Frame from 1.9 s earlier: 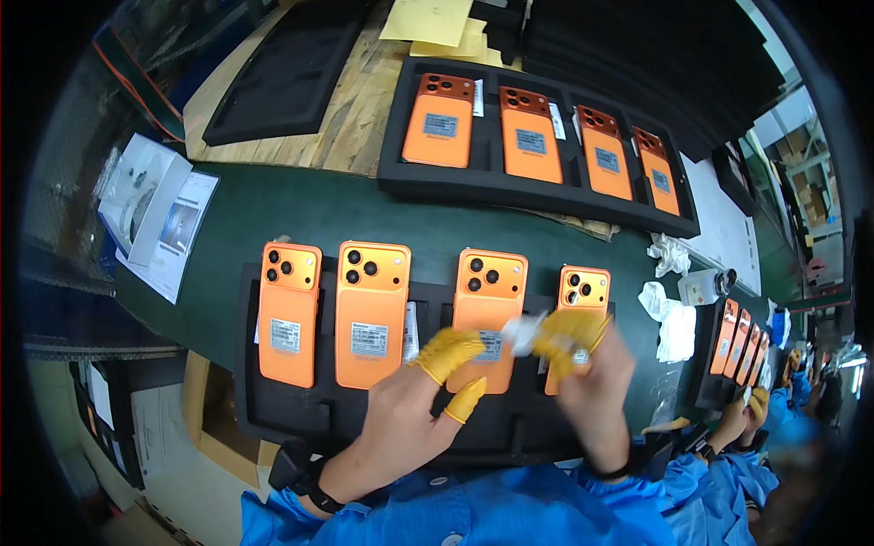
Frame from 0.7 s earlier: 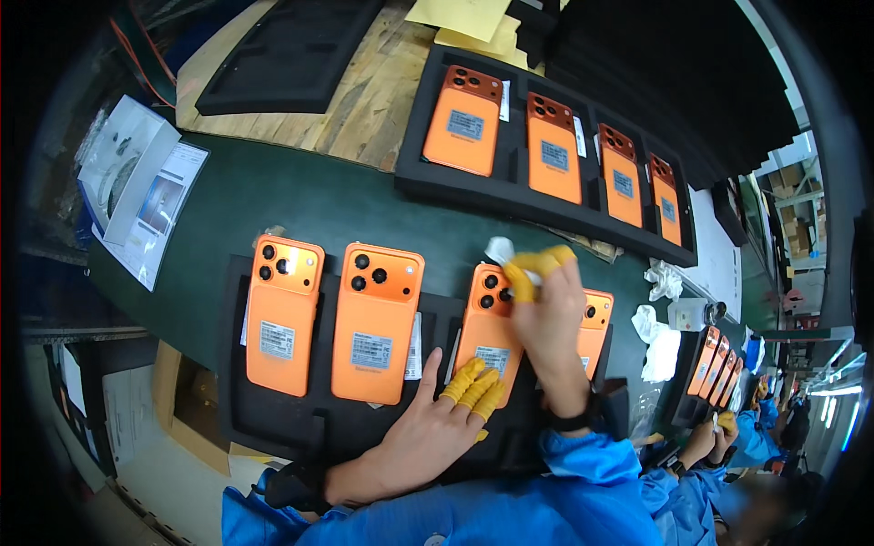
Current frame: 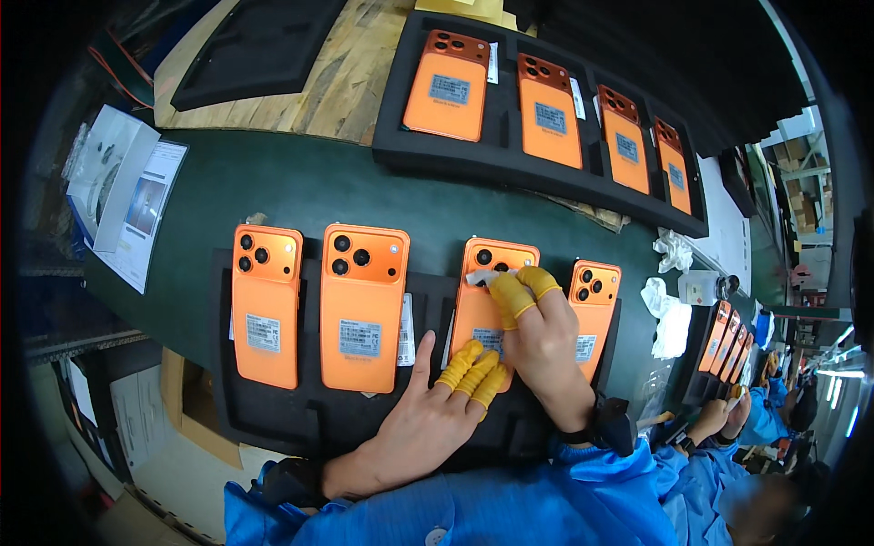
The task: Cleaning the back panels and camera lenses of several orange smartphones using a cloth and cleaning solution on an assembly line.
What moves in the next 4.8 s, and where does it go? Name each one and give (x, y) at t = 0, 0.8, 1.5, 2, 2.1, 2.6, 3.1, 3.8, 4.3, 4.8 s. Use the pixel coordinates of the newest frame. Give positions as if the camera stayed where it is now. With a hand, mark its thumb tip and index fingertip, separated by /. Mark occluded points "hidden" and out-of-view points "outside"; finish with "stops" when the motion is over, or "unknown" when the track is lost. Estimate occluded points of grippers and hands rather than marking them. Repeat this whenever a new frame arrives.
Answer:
crumpled white cleaning wipe: (485, 278) (520, 246) (473, 347) (500, 366) (512, 362) (513, 355) (602, 318) (578, 314) (593, 318) (615, 323)
left hand: (474, 412)/(485, 375) (479, 410)/(488, 371) (445, 395)/(453, 374) (433, 373)/(430, 346) (445, 376)/(440, 341) (368, 359)/(362, 314) (223, 307)/(197, 284) (232, 298)/(191, 269) (241, 292)/(194, 264) (238, 289)/(200, 264)
right hand: (509, 311)/(501, 281) (520, 271)/(540, 271) (498, 357)/(509, 332) (494, 380)/(507, 359) (505, 381)/(518, 361) (513, 363)/(520, 351) (601, 325)/(610, 308) (580, 321)/(585, 301) (594, 325)/(599, 305) (613, 329)/(622, 312)

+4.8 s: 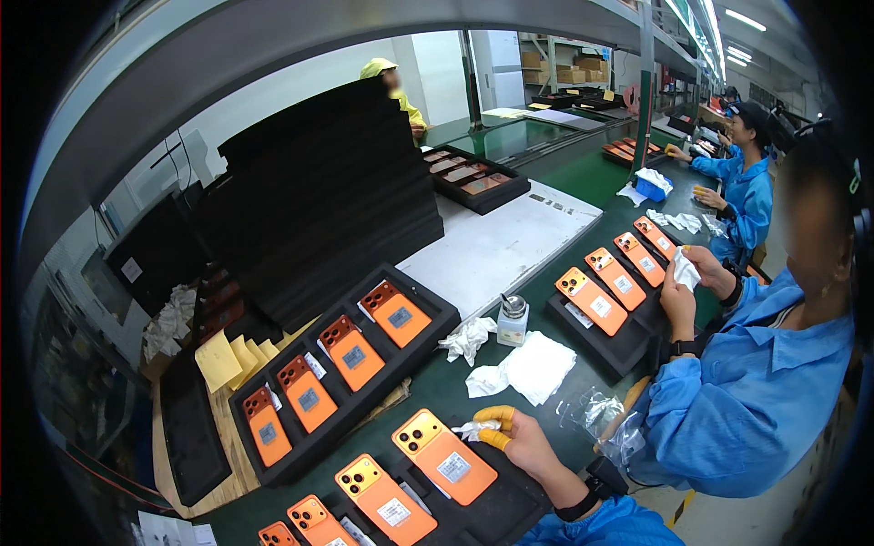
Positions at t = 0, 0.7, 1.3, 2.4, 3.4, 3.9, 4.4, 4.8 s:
crumpled white cleaning wipe: (477, 430) (393, 459) hidden (297, 502) (314, 490) (317, 493) (333, 506) (323, 484)
left hand: outside outside/(384, 539) outside outside outside/(368, 544) outside outside/(363, 544) outside/(366, 544)
right hand: (478, 435)/(475, 418) (404, 462)/(398, 444) (325, 531)/(315, 521) (323, 511)/(311, 507) (326, 496)/(312, 491) (331, 502)/(320, 499) (356, 510)/(331, 508) (339, 491)/(328, 485)

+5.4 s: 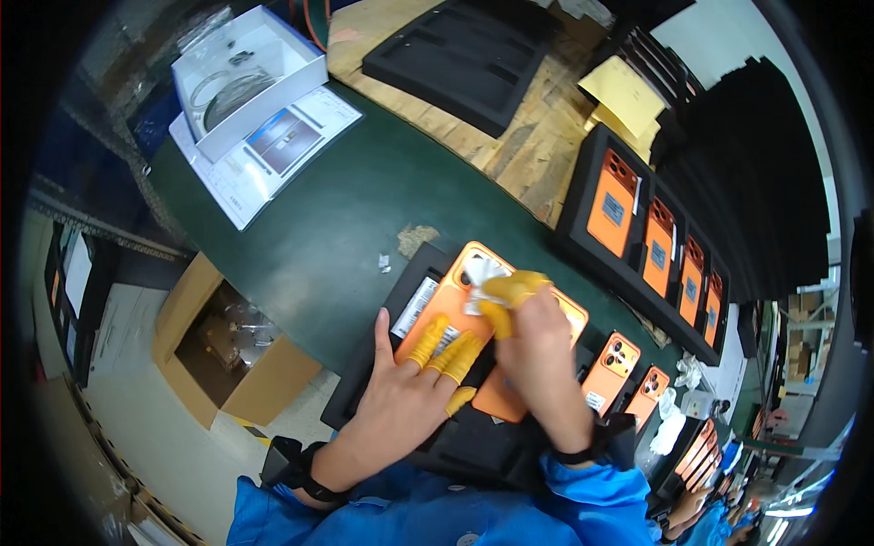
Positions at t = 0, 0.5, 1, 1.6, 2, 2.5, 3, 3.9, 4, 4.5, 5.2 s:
crumpled white cleaning wipe: (482, 278) (499, 253) (520, 263) (484, 267) (468, 257) (484, 247) (517, 283) (582, 267) (599, 295) (676, 418) (662, 372)
white cleaning wipe: (668, 404) (668, 404) (668, 404) (668, 404) (668, 404) (668, 404) (668, 404) (668, 404) (668, 404) (661, 396) (653, 385)
left hand: (464, 390)/(470, 348) (451, 386)/(455, 366) (442, 396)/(455, 371) (452, 392)/(461, 359) (447, 393)/(459, 360) (458, 393)/(455, 362) (454, 393)/(437, 386) (448, 384)/(448, 348) (436, 373)/(442, 341) (449, 376)/(453, 343) (546, 414)/(565, 401)
right hand: (496, 311)/(496, 291) (523, 276)/(519, 257) (525, 273)/(534, 262) (493, 314)/(484, 286) (479, 291)/(473, 274) (496, 262)/(503, 254) (517, 309)/(523, 300) (584, 305)/(587, 294) (591, 333)/(596, 318) (659, 428)/(671, 424) (649, 389)/(661, 392)

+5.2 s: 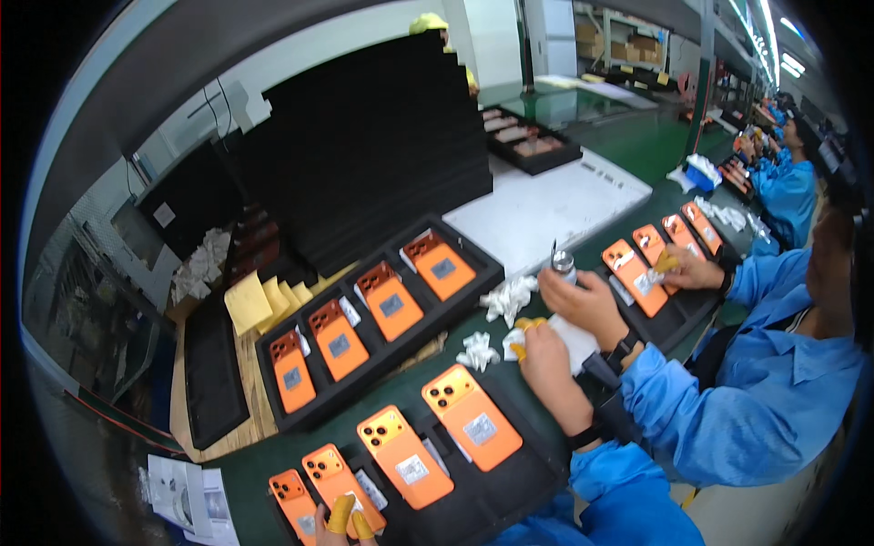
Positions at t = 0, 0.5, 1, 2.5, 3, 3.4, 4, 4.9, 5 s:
white cleaning wipe: (516, 343) (510, 382) (387, 518) (364, 525) (393, 501) (381, 509) (407, 494) (514, 401) (489, 440)
left hand: (354, 515)/(343, 504) (354, 513)/(339, 496) (387, 516)/(359, 483) (328, 533)/(324, 495) (378, 510)/(339, 466) (375, 512)/(331, 470) (408, 507)/(389, 482) (396, 516)/(387, 504) (424, 511)/(412, 492)
right hand: (518, 348)/(526, 335) (509, 361)/(509, 354) (383, 509)/(372, 503) (383, 510)/(359, 474) (390, 486)/(379, 475) (401, 508)/(380, 487) (426, 509)/(413, 495) (515, 404)/(514, 396) (492, 438)/(490, 429)

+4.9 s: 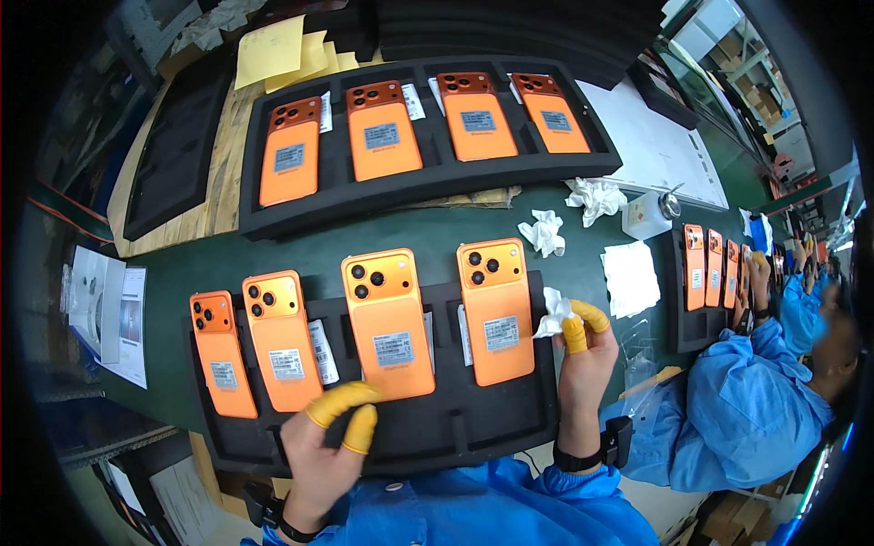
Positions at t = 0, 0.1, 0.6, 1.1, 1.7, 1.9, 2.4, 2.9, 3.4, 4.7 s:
white cleaning wipe: (553, 313) (520, 348) (527, 346) (670, 206) (470, 272) (465, 270) (483, 285) (492, 257) (467, 235) (477, 242)
left hand: (372, 414)/(366, 393) (419, 420)/(411, 387) (484, 390)/(480, 348) (448, 394)/(456, 371) (502, 413)/(491, 389) (507, 410)/(496, 382) (506, 410)/(498, 380) (503, 403)/(492, 381) (497, 405)/(487, 382) (495, 402)/(489, 368)
right hand: (560, 319)/(561, 308) (532, 351)/(535, 338) (560, 356)/(565, 332) (681, 209)/(684, 205) (495, 295)/(480, 269) (494, 296)/(480, 268) (505, 283)/(498, 266) (504, 281)/(495, 257) (491, 267)/(483, 252) (504, 281)/(501, 264)

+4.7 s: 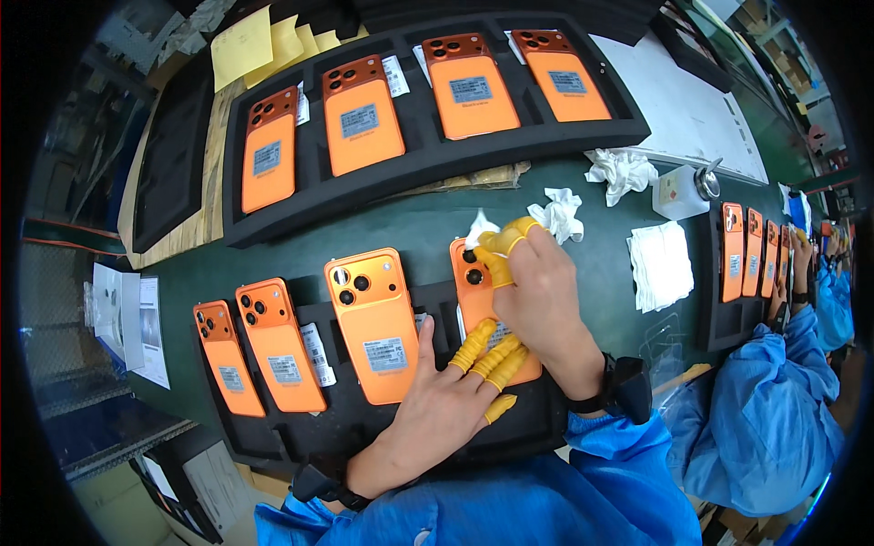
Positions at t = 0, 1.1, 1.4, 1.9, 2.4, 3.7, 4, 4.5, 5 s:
white cleaning wipe: (481, 231) (508, 230) (508, 284) (468, 290) (483, 270) (543, 240) (493, 238) (478, 266) (482, 241)
left hand: (502, 403)/(498, 366) (507, 399)/(510, 356) (505, 397)/(504, 369) (502, 404)/(492, 380) (504, 399)/(499, 387) (506, 405)/(505, 365) (500, 400)/(494, 382) (501, 403)/(496, 375) (509, 401)/(506, 361)
right hand: (514, 274)/(507, 256) (536, 264)/(533, 241) (535, 304)/(527, 281) (502, 307)/(484, 283) (522, 283)/(508, 264) (555, 252)/(561, 239) (514, 274)/(506, 244) (507, 310)/(492, 278) (512, 283)/(503, 257)

